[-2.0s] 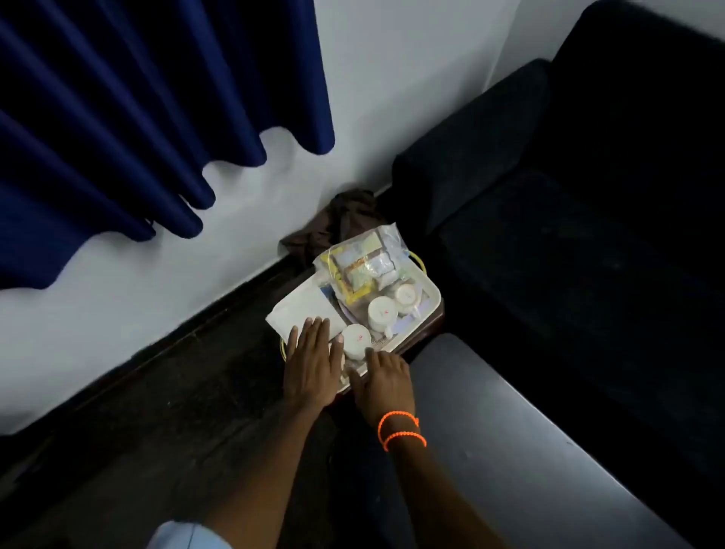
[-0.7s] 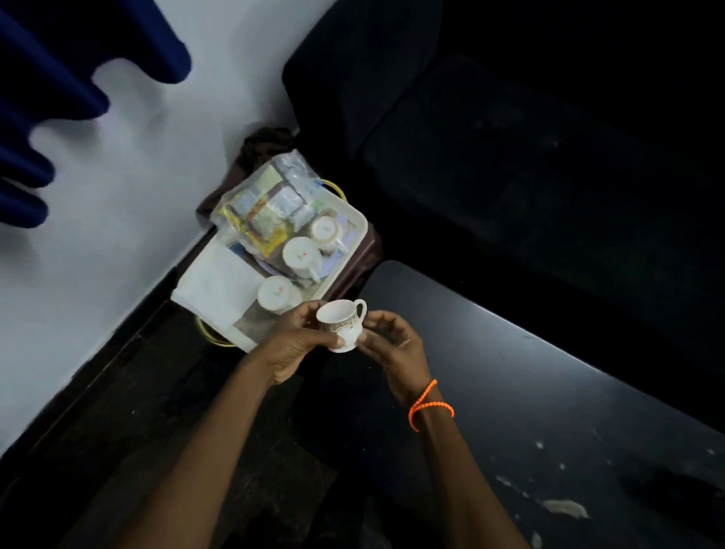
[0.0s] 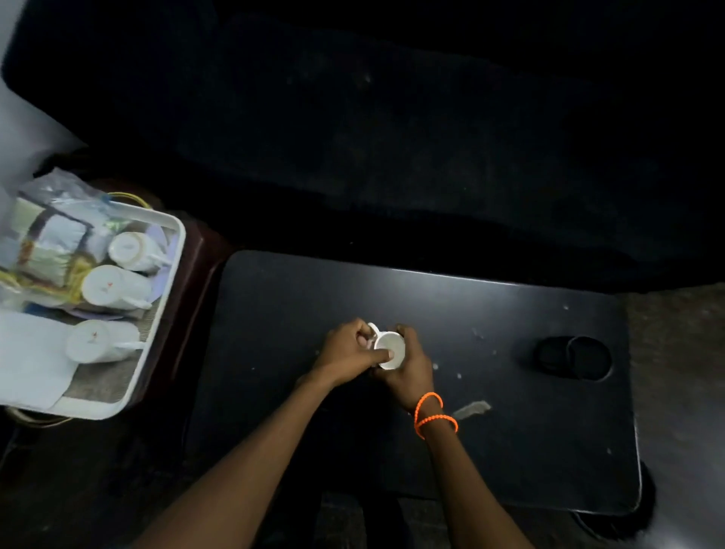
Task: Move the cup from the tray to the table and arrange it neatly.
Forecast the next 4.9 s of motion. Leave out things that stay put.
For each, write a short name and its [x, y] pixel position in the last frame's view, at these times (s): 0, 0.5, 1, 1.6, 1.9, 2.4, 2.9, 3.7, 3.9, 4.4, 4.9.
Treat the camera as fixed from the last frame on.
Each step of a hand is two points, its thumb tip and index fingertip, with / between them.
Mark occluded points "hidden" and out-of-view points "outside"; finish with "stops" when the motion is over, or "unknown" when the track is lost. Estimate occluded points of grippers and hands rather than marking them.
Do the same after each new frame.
small patterned white cup: [389, 350] [401, 369] [417, 368] stops
plain white mug: [102, 342] [102, 342] [102, 342] [102, 342] [102, 338] [120, 339] [311, 354] [388, 384] stops
left hand: [391, 356]/[373, 346] [392, 370]/[384, 347] [414, 381]/[404, 361] [169, 325]/[172, 324] [48, 340]/[83, 352] [94, 341]/[122, 326] [292, 342]/[308, 332] [377, 354]/[383, 359] [350, 343]/[356, 357] [75, 295]/[88, 298] [87, 298]/[97, 299]
right hand: [369, 370]/[388, 335] [408, 381]/[401, 341] [422, 379]/[420, 354] [238, 333]/[222, 307] [124, 351]/[114, 317] [114, 336]/[140, 306] [289, 381]/[318, 343] [365, 404]/[397, 404] [327, 415]/[353, 423] [140, 319]/[154, 295] [119, 305]/[130, 295]

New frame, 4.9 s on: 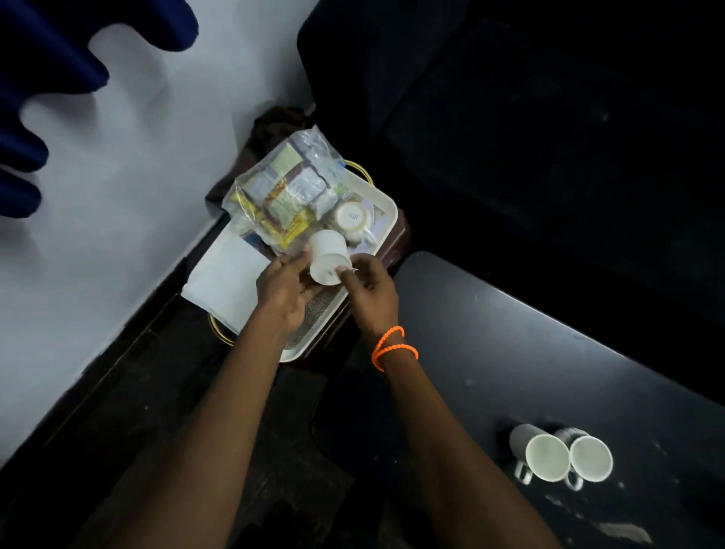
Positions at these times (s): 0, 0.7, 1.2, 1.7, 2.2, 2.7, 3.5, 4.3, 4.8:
plain white mug: [328, 257] [467, 380] [504, 412] [519, 416] hidden hidden [515, 414] [515, 414] [526, 419]
small patterned white cup: [352, 220] [352, 220] [352, 220] [352, 220] [352, 220] [355, 222] [551, 371] [560, 399] [559, 401]
left hand: [310, 252]/[312, 255] [491, 407]/[469, 367] [509, 433]/[506, 391] [503, 437]/[520, 380] [368, 263]/[368, 242] [334, 211]/[350, 217] [543, 389]/[547, 354] [537, 390]/[551, 381] [527, 378]/[518, 386]
right hand: [341, 271]/[348, 264] [489, 376]/[474, 368] [528, 398]/[510, 388] [544, 400]/[528, 391] [429, 270]/[422, 263] [369, 227]/[371, 219] [554, 397]/[560, 353] [599, 431]/[595, 389] [600, 439]/[583, 402]

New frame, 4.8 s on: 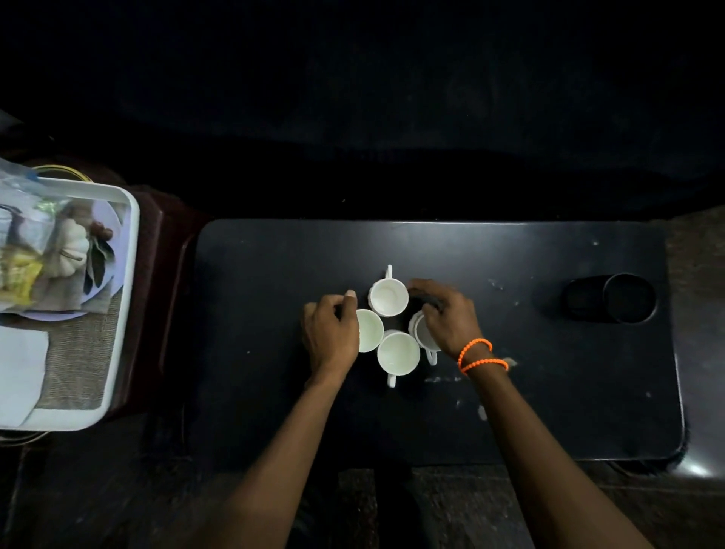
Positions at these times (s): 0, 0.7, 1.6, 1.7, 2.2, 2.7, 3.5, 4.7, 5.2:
small patterned white cup: [425, 332] [440, 331] [453, 423] [451, 430] [450, 454] [441, 464] stops
plain white mug: [398, 353] [398, 353] [398, 353] [398, 353] [398, 353] [398, 353] [380, 394] [357, 439] [357, 439]
left hand: [349, 294]/[350, 305] [432, 343]/[431, 328] [444, 454]/[458, 400] [440, 462]/[452, 406] [447, 481]/[460, 427] [393, 432]/[395, 412] [359, 402]/[356, 387] [323, 448]/[320, 430] [355, 290]/[359, 307]
right hand: [433, 311]/[410, 286] [461, 330]/[442, 318] [471, 423]/[455, 405] [471, 430]/[456, 412] [469, 453]/[455, 430] [472, 442]/[470, 427] [409, 396]/[391, 385] [383, 429]/[367, 428] [428, 293]/[414, 294]

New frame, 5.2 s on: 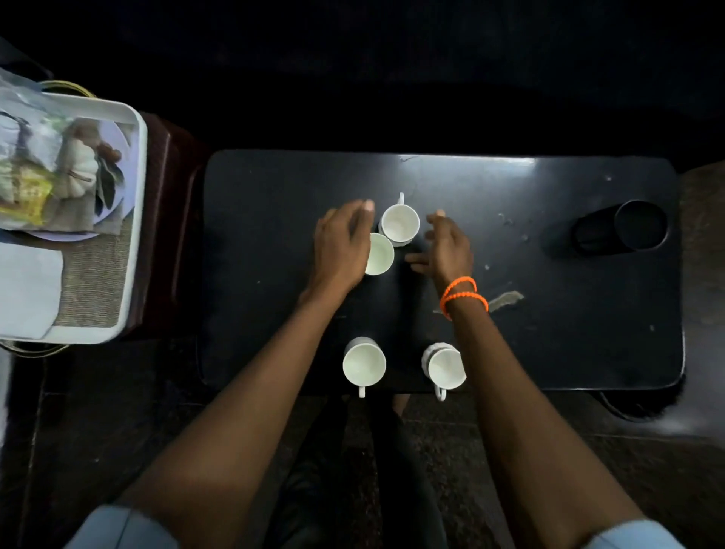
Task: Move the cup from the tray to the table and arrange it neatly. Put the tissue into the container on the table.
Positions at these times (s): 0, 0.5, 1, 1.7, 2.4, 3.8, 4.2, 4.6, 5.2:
plain white mug: [378, 254] [378, 254] [378, 254] [371, 254] [360, 266] stops
small patterned white cup: [399, 223] [421, 224] [440, 268] [438, 262] stops
white paper tissues: [29, 291] [29, 291] [29, 291] [29, 291] [29, 291] [29, 291] [29, 291] [29, 291] [12, 281]
left hand: [366, 205]/[369, 227] [415, 161]/[414, 217] [441, 212]/[434, 264] [341, 249]/[348, 271] [335, 244]/[354, 258] [335, 335]/[356, 350] [257, 286]/[286, 290] [2, 271]/[55, 271] outside/[3, 296]
right hand: [438, 215]/[423, 222] [456, 196]/[431, 214] [472, 242]/[446, 261] [386, 243]/[384, 224] [372, 285]/[366, 266] [376, 361]/[369, 343] [328, 309]/[319, 299] [92, 272]/[92, 265] [15, 287]/[34, 278]

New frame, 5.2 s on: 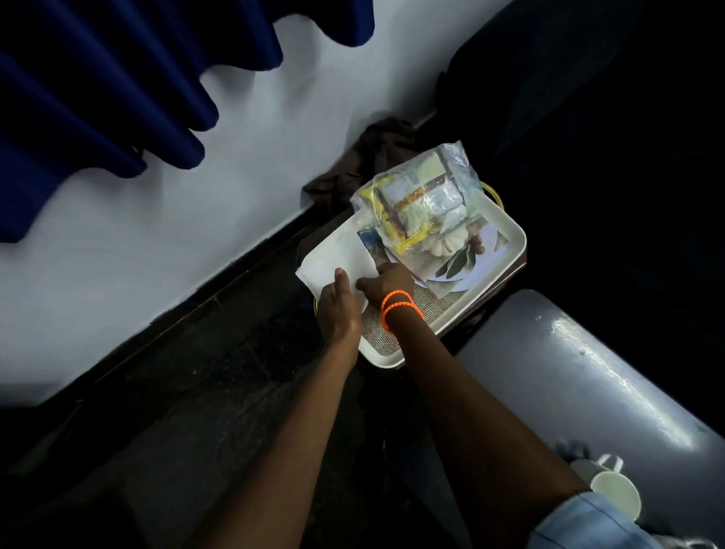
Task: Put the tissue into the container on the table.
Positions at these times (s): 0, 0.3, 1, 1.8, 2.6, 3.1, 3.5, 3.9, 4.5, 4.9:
white paper tissues: [335, 261] [381, 274] [556, 372] outside outside outside outside outside outside outside
left hand: [337, 269]/[347, 282] [341, 293]/[354, 300] [588, 353]/[570, 341] outside outside outside outside outside outside outside
right hand: [359, 283]/[368, 283] [395, 289]/[400, 281] [657, 371]/[611, 376] outside outside outside outside outside outside outside

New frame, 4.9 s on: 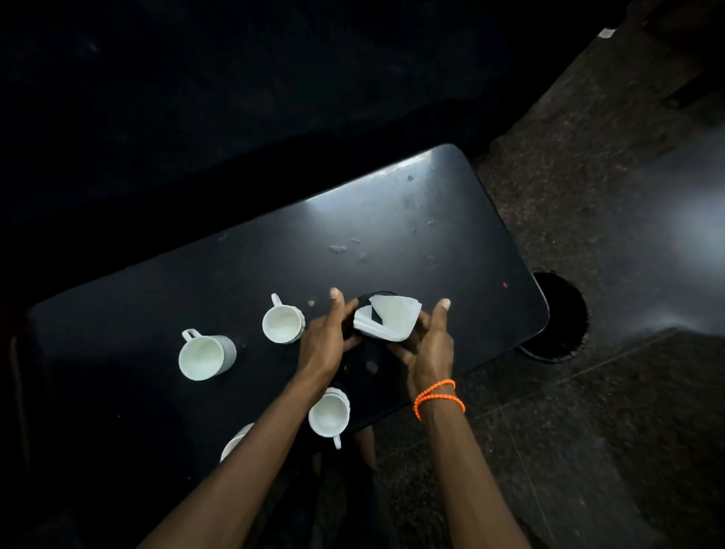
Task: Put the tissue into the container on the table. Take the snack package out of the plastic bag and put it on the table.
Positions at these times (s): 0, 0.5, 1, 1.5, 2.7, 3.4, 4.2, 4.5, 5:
white paper tissues: [387, 318] [389, 331] [376, 333] stops
clear zip bag of snacks: outside outside outside outside outside outside [61, 406] outside [30, 417]
left hand: [336, 288]/[364, 299] [339, 302]/[364, 310] [299, 281]/[336, 283] [16, 312]/[101, 286] outside outside [38, 389]/[48, 390] outside outside
right hand: [442, 300]/[400, 307] [447, 315]/[404, 318] [429, 267]/[407, 267] [113, 265]/[135, 290] outside outside [58, 355]/[89, 369] outside/[34, 370] [52, 390]/[42, 365]

